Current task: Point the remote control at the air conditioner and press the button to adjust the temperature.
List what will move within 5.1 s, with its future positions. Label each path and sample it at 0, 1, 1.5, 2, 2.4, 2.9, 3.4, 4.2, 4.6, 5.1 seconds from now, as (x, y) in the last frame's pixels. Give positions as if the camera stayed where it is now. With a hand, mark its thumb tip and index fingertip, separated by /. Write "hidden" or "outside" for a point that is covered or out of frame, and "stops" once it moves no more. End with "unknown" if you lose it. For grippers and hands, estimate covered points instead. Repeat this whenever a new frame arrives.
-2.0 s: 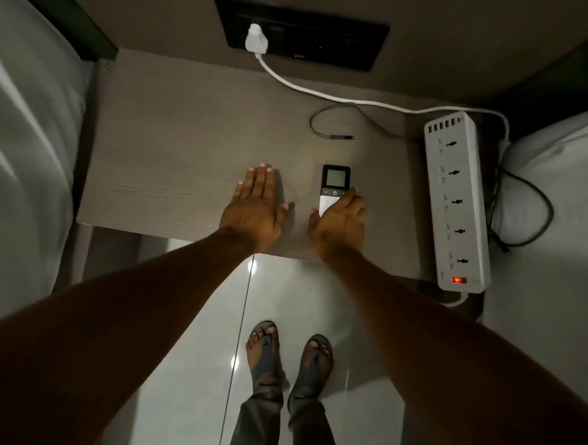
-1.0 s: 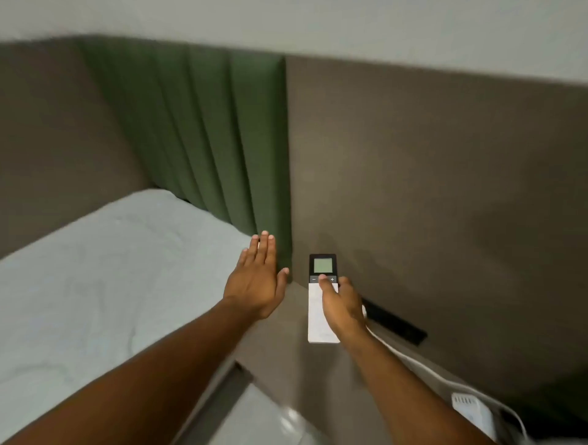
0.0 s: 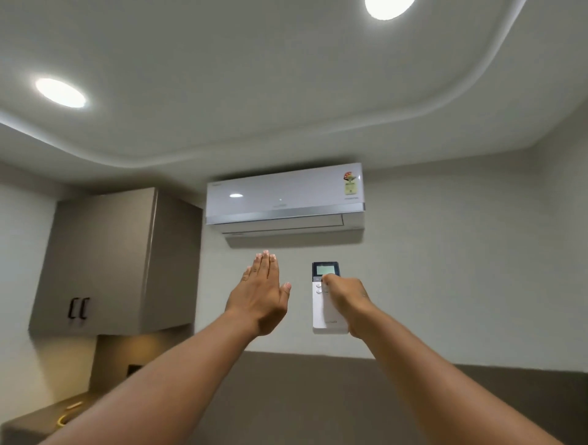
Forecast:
white and black AC remote control: (328, 297) (326, 304) (327, 306) (326, 309) (328, 308) (331, 305) (329, 302) (320, 307) (324, 306) (326, 309)
left hand: (285, 281)/(272, 253) (291, 292)/(279, 265) (288, 292)/(277, 265) (286, 293)/(273, 268) (284, 295)/(271, 270) (287, 292)/(276, 267) (286, 291)/(274, 267) (277, 296)/(266, 271) (280, 295)/(270, 271) (283, 295)/(273, 271)
right hand: (327, 286)/(321, 292) (323, 293)/(320, 304) (326, 294)/(322, 303) (326, 299)/(323, 307) (329, 298)/(325, 306) (332, 295)/(329, 303) (329, 292)/(327, 299) (321, 297)/(319, 304) (325, 295)/(322, 303) (326, 298)/(324, 306)

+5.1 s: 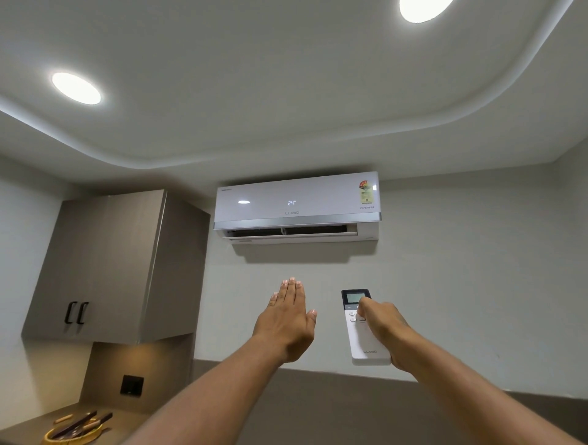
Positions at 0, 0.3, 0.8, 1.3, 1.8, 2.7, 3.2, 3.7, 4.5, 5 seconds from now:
white and black AC remote control: (364, 326) (363, 325) (364, 326) (363, 325) (361, 324) (358, 322) (357, 324) (354, 323) (358, 323) (437, 346)
left hand: (312, 308)/(299, 280) (312, 309)/(299, 280) (313, 309)/(299, 281) (312, 308)/(298, 279) (310, 308)/(296, 279) (304, 307)/(291, 279) (303, 309)/(290, 280) (304, 310)/(290, 281) (299, 308)/(286, 281) (390, 326)/(370, 298)
right hand: (363, 313)/(361, 321) (363, 312)/(360, 320) (363, 314)/(361, 322) (363, 315)/(361, 321) (361, 315)/(358, 320) (357, 314)/(353, 319) (357, 317)/(353, 322) (330, 315)/(344, 313) (336, 315)/(345, 316) (422, 334)/(436, 338)

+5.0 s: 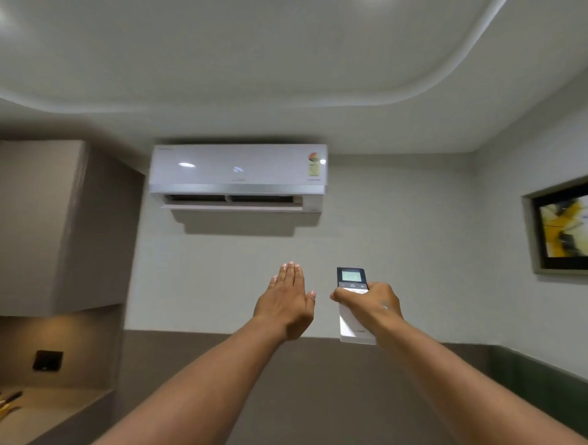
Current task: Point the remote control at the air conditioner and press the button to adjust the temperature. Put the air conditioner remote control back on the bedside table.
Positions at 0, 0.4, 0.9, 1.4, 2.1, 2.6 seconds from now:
white and black AC remote control: (356, 305) outside hidden hidden hidden hidden
left hand: (317, 289)/(303, 263) (579, 345)/(536, 305) unknown
right hand: (344, 294)/(355, 298) outside unknown

